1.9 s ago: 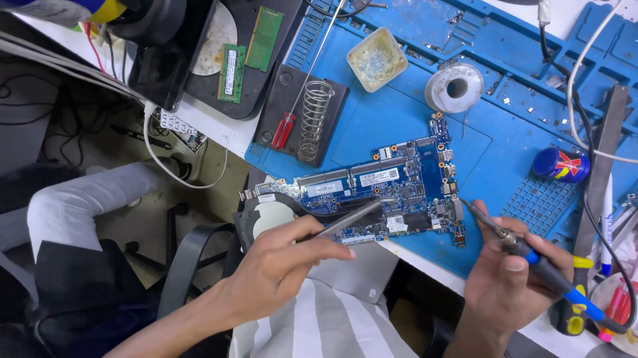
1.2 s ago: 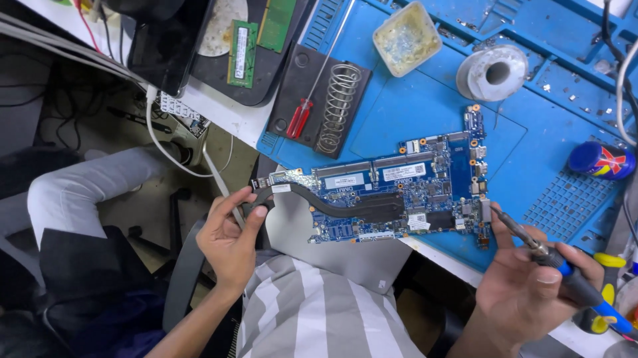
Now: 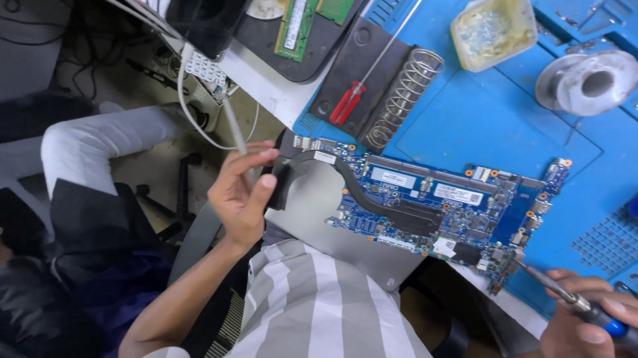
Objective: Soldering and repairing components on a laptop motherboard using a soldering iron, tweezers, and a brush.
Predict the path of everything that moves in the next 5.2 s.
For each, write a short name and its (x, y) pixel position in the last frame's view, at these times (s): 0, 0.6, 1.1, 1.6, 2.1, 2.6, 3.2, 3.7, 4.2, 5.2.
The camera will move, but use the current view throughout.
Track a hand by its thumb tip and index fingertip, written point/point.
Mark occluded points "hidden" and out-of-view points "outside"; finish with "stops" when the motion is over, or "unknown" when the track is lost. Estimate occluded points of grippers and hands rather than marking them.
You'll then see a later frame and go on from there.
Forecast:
metal tweezers: (237, 137) (327, 256) outside outside outside outside outside (508, 4) (341, 138) (435, 282)
blue and black soldering iron: (596, 315) outside outside outside outside outside outside outside outside (609, 355)
small blue jar: (633, 207) (633, 207) (633, 207) outside outside outside outside outside stops
left hand: (271, 175)/(271, 156) (345, 275)/(376, 291) outside outside outside (571, 8)/outside (536, 13)/outside unknown
right hand: (592, 327)/(608, 301) (605, 355)/(626, 337) outside outside outside outside outside/(624, 353) outside/(627, 345) outside/(608, 347) (584, 350)/(603, 339)

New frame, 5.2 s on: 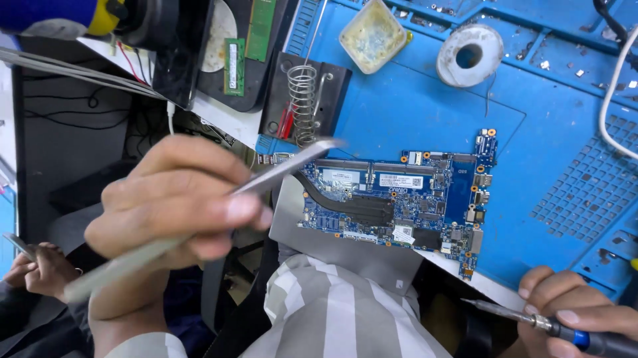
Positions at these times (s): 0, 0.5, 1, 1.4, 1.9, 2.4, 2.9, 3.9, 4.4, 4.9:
metal tweezers: (204, 221) (277, 67) (299, 42) (296, 33) (295, 27) (296, 29) (297, 24) (298, 24) (238, 92) (375, 239)
blue and black soldering iron: (580, 338) (512, 314) (510, 310) (520, 313) (522, 312) (524, 314) (527, 317) (529, 319) (587, 336) (594, 305)
left hand: (239, 244)/(250, 207) (314, 73)/(327, 54) (329, 57)/(340, 37) (325, 44)/(330, 28) (326, 43)/(330, 27) (325, 40)/(328, 27) (325, 35)/(329, 22) (322, 38)/(328, 25) (319, 105)/(322, 95) (398, 245)/(404, 231)
right hand: (554, 335)/(571, 320) (581, 331)/(570, 311) (582, 331)/(569, 322) (593, 337)/(581, 319) (593, 335)/(578, 318) (593, 335)/(577, 319) (576, 335)/(579, 321) (592, 337)/(581, 323) (560, 337)/(577, 316) (569, 301)/(583, 290)

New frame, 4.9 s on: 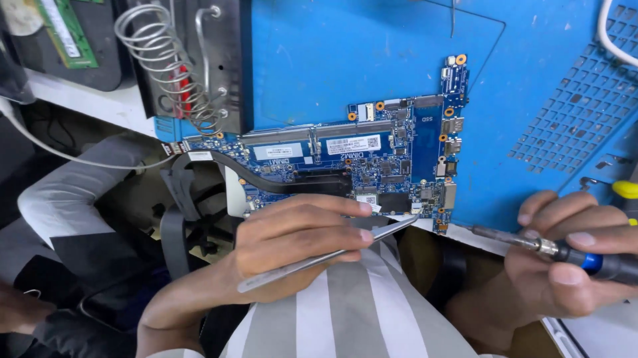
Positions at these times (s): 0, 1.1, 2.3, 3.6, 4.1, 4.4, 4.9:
metal tweezers: (329, 255) (352, 217) (362, 257) (352, 251) stops
blue and black soldering iron: (588, 262) (540, 231) (548, 223) (544, 206) (540, 201) (536, 196) (537, 195)
left hand: (360, 253)/(364, 239) (379, 216)/(384, 198) (386, 260)/(389, 240) (383, 243)/(399, 223) (386, 243)/(401, 220) (385, 243)/(401, 223) (385, 243)/(400, 225)
right hand: (560, 262)/(575, 242) (514, 223)/(532, 212) (522, 217)/(542, 207) (528, 214)/(535, 198) (525, 204)/(528, 192) (515, 200)/(527, 190) (519, 201)/(525, 186)

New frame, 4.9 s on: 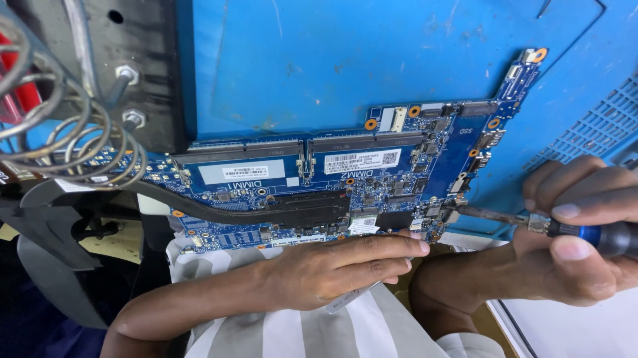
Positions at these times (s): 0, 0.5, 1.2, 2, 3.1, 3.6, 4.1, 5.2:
right hand: (570, 241)/(568, 218) (569, 242)/(570, 217) (571, 240)/(569, 217) (572, 248)/(570, 226) (573, 251)/(565, 227) (580, 257)/(573, 230) (574, 254)/(564, 231) (576, 259)/(565, 232)

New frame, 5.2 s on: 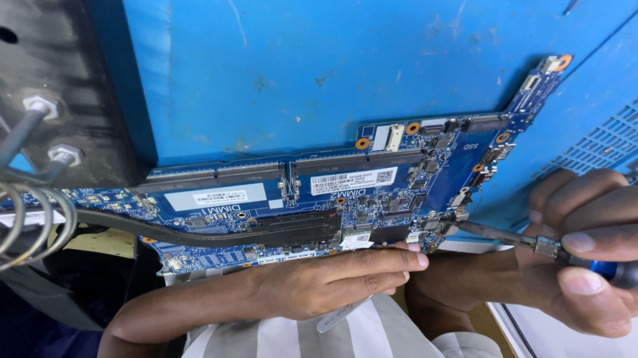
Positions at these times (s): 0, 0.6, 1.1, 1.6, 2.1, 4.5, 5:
blue laptop motherboard: (333, 205) (333, 205) (331, 209) (333, 210) (328, 211) outside outside
metal tweezers: (347, 310) (346, 311) (346, 313) (346, 312) (342, 313) hidden (591, 128)
blue and black soldering iron: (601, 267) (602, 269) (606, 272) (604, 272) (620, 267) outside outside
left hand: (394, 296)/(415, 265) (397, 290)/(414, 262) (396, 286)/(415, 260) (395, 293)/(415, 259) (376, 302)/(414, 268) outside (382, 327)/(458, 290)
right hand: (585, 282)/(574, 249) (586, 284)/(576, 252) (585, 285)/(579, 254) (585, 288)/(575, 254) (635, 295)/(611, 261) outside outside

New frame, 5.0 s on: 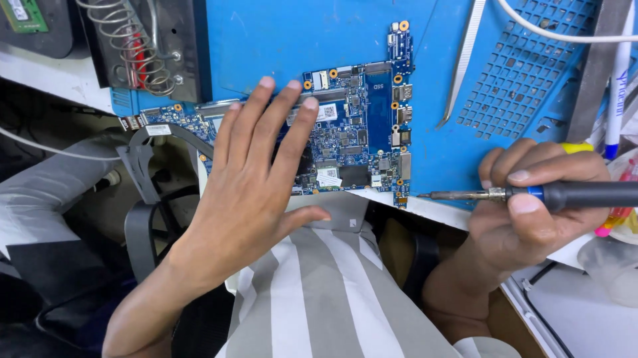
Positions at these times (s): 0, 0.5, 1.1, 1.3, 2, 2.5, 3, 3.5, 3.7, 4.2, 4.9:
blue laptop motherboard: (309, 142) (289, 134) (267, 60) (263, 56) (234, 64) (222, 84) (226, 105) (220, 100) (225, 99) (236, 90) (238, 80)
blue and black soldering iron: (543, 195) (535, 182) (510, 180) (505, 181) (482, 165) (481, 167) (480, 162) (480, 157) (476, 149) (471, 141) (467, 136)
left hand: (334, 218)/(314, 105) (310, 200)/(304, 100) (276, 120)/(301, 93) (288, 115)/(300, 94) (293, 119)/(293, 93) (293, 125)/(287, 97) (297, 133)/(291, 101) (287, 134)/(294, 100) (294, 131)/(296, 99) (301, 128)/(298, 96) (300, 123)/(301, 93)
right hand: (517, 187)/(524, 179) (509, 173)/(518, 168) (496, 189)/(498, 175) (489, 188)/(494, 178) (467, 172)/(475, 164) (446, 192)/(449, 171) unknown

